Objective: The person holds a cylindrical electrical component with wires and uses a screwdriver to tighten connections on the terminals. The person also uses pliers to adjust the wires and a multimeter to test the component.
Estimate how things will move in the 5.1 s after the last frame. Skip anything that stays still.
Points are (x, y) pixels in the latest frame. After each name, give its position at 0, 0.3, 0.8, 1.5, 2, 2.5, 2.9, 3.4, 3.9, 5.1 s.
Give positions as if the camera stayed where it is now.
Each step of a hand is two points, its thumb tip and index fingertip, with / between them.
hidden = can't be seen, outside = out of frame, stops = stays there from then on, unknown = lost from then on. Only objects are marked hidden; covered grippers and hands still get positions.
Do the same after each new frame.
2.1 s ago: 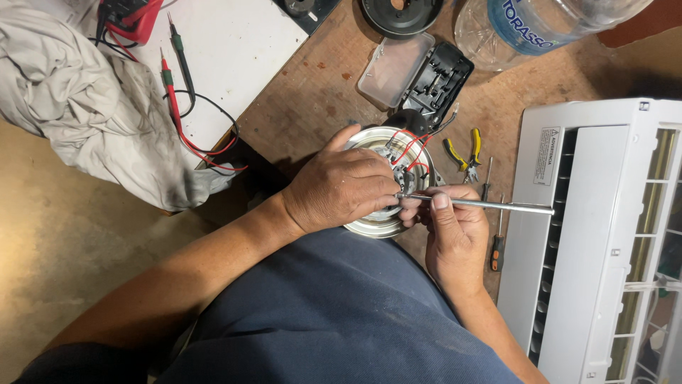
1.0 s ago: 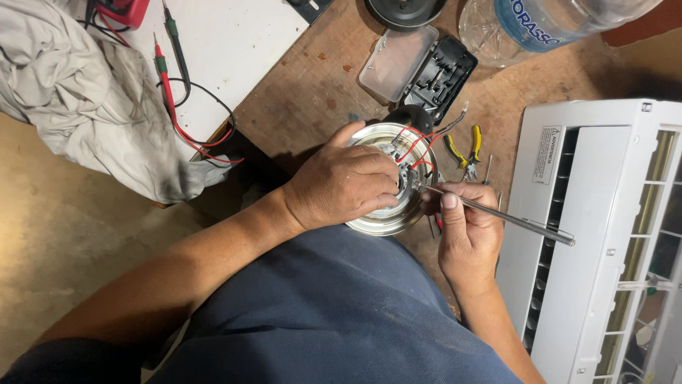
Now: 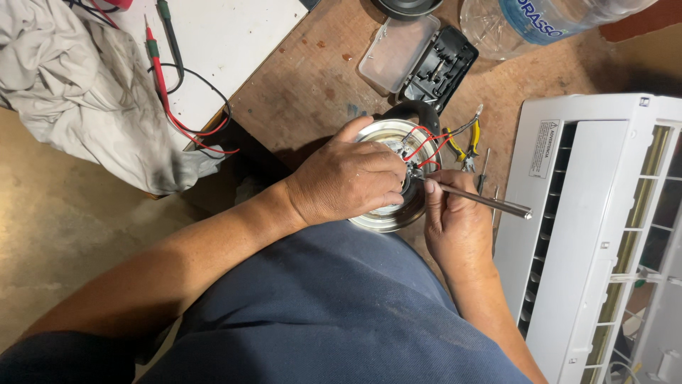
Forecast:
long silver metal socket rod: (474, 197) (483, 188) (527, 212) (497, 226) (493, 207) stops
red and black bit screwdriver: (444, 210) (444, 210) (444, 210) (444, 210) (457, 207) (461, 250) (514, 136) (468, 130) (453, 129) (443, 108)
left hand: (409, 198)/(394, 186) (409, 197)/(395, 184) (404, 194)/(388, 184) (400, 180)/(390, 176) (399, 185)/(391, 178) (395, 193)/(385, 187) (402, 192)/(386, 190) (398, 196)/(386, 190) (397, 197)/(386, 188) (390, 181)/(388, 188)
right hand: (429, 183)/(434, 180) (435, 182)/(438, 182) (482, 215)/(472, 212) (475, 238)/(487, 240) (445, 222)/(456, 225) (441, 287)/(473, 255) (465, 244)/(518, 249) (446, 226)/(481, 225) (435, 226)/(451, 219) (449, 205)/(470, 190)

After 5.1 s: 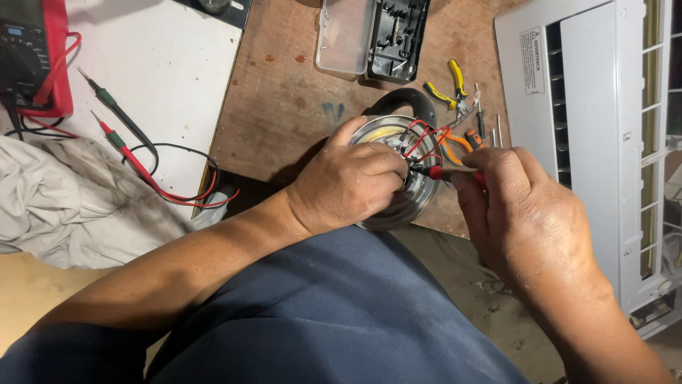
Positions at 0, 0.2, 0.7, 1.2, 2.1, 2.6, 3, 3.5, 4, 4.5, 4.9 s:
steel electric kettle with exposed base and red wires: (388, 171) (388, 170) (392, 173) (394, 170) (393, 170) (394, 169) (397, 169) (398, 169) stops
red and black bit screwdriver: (448, 175) (474, 172) (571, 130) (553, 121) (539, 111) (538, 114) (532, 123) (559, 118) (541, 121) (541, 127) (542, 135)
left hand: (396, 178)/(397, 185) (402, 181)/(398, 191) (395, 185)/(397, 194) (404, 188)/(400, 195) (402, 184)/(399, 192) (401, 180)/(401, 192) (403, 180)/(400, 190) (405, 182)/(402, 190) (412, 183)/(405, 191) (411, 178)/(409, 190) (414, 181)/(411, 190)
right hand: (463, 180)/(477, 157) (452, 196)/(465, 172) (461, 216)/(454, 179) (457, 211)/(451, 184) (449, 212)/(447, 180) (455, 200)/(470, 188) (450, 205)/(468, 176) (453, 205)/(473, 173) (458, 193)/(478, 186) (457, 201)/(471, 184) (460, 202)/(482, 191)

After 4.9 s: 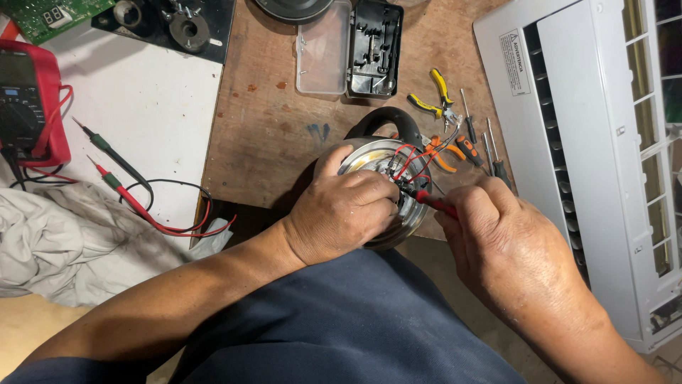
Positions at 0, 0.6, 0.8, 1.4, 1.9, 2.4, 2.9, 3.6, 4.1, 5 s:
red and black bit screwdriver: (435, 203) (433, 201) (439, 206) (478, 218) (443, 249) (437, 236) (437, 228) (432, 226) (426, 228) (435, 227)
left hand: (392, 204)/(391, 213) (396, 203)/(391, 213) (395, 205)/(392, 213) (389, 208)/(399, 211) (390, 195)/(400, 205) (397, 196)/(403, 200) (395, 192)/(402, 197) (392, 194)/(400, 199) (392, 195)/(399, 199) (393, 196)/(404, 200)
right hand: (442, 220)/(463, 208) (438, 217)/(460, 207) (449, 231)/(453, 204) (495, 238)/(507, 222) (460, 276)/(463, 253) (455, 259)/(458, 239) (452, 240)/(458, 226) (438, 250)/(454, 209) (441, 246)/(439, 221) (446, 246)/(455, 204)

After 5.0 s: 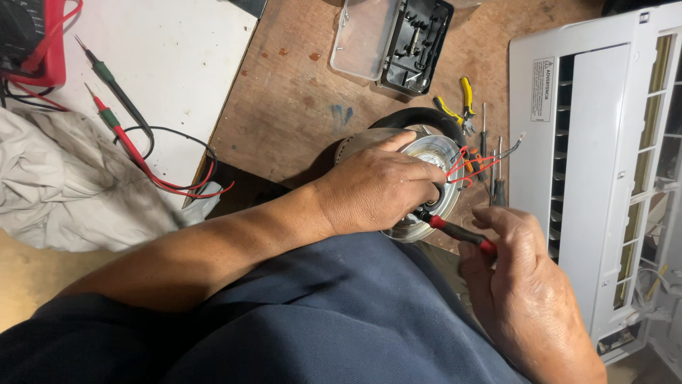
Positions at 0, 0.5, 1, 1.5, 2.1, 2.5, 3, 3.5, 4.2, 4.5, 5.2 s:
right hand: (466, 253)/(483, 215) (462, 256)/(473, 221) (468, 240)/(482, 225) (467, 236)/(483, 224) (461, 250)/(480, 221) (456, 251)/(474, 241) (469, 271)/(484, 242) (463, 245)/(506, 262) (464, 254)/(496, 253) (478, 256)/(494, 249) (476, 256)/(486, 241)

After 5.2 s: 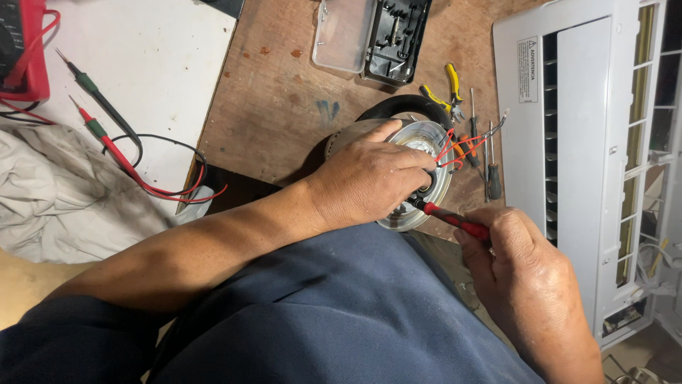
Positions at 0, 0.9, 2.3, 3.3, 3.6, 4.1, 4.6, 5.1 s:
steel electric kettle with exposed base and red wires: (397, 172) (397, 171) (396, 176) (393, 177) (393, 179) (393, 182) stops
red and black bit screwdriver: (453, 219) (448, 221) (488, 205) (461, 198) (462, 199) (457, 207) (455, 213) (528, 219)
left hand: (420, 180)/(419, 188) (420, 177)/(421, 188) (393, 192)/(400, 193) (389, 188)/(397, 195) (387, 194)/(396, 198) (388, 196)/(395, 201) (390, 200)/(394, 205) (384, 196)/(389, 203)
right hand: (467, 240)/(476, 225) (471, 254)/(470, 220) (476, 233)/(486, 217) (441, 218)/(481, 209) (447, 234)/(476, 201) (452, 227)/(492, 242) (447, 234)/(484, 243) (536, 233)/(527, 242)

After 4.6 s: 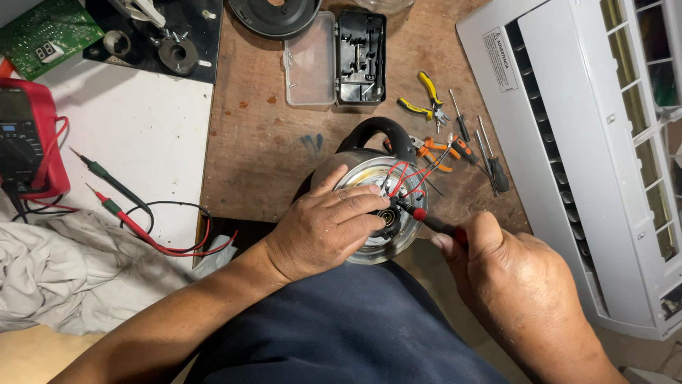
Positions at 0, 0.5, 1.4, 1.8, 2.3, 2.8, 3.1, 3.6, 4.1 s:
steel electric kettle with exposed base and red wires: (377, 207) (375, 206) (346, 202) (340, 202) (317, 203) (283, 210) (291, 204) (287, 205) (285, 206)
red and black bit screwdriver: (437, 224) (509, 216) (413, 191) (420, 192) (398, 186) (384, 173) (379, 180) stops
left hand: (377, 220)/(381, 225) (370, 218)/(376, 224) (365, 205)/(334, 189) (353, 210)/(340, 186) (334, 206)/(313, 193) (299, 215)/(279, 199) (310, 214)/(289, 194) (305, 223)/(289, 199) (304, 222)/(285, 203)
right hand: (444, 242)/(482, 245) (532, 225)/(527, 236) (418, 203)/(413, 201) (429, 199)/(432, 203) (393, 185)/(402, 179) (394, 184)/(408, 176) (329, 97)/(333, 88) (297, 54)/(304, 47) (310, 55)/(312, 55)

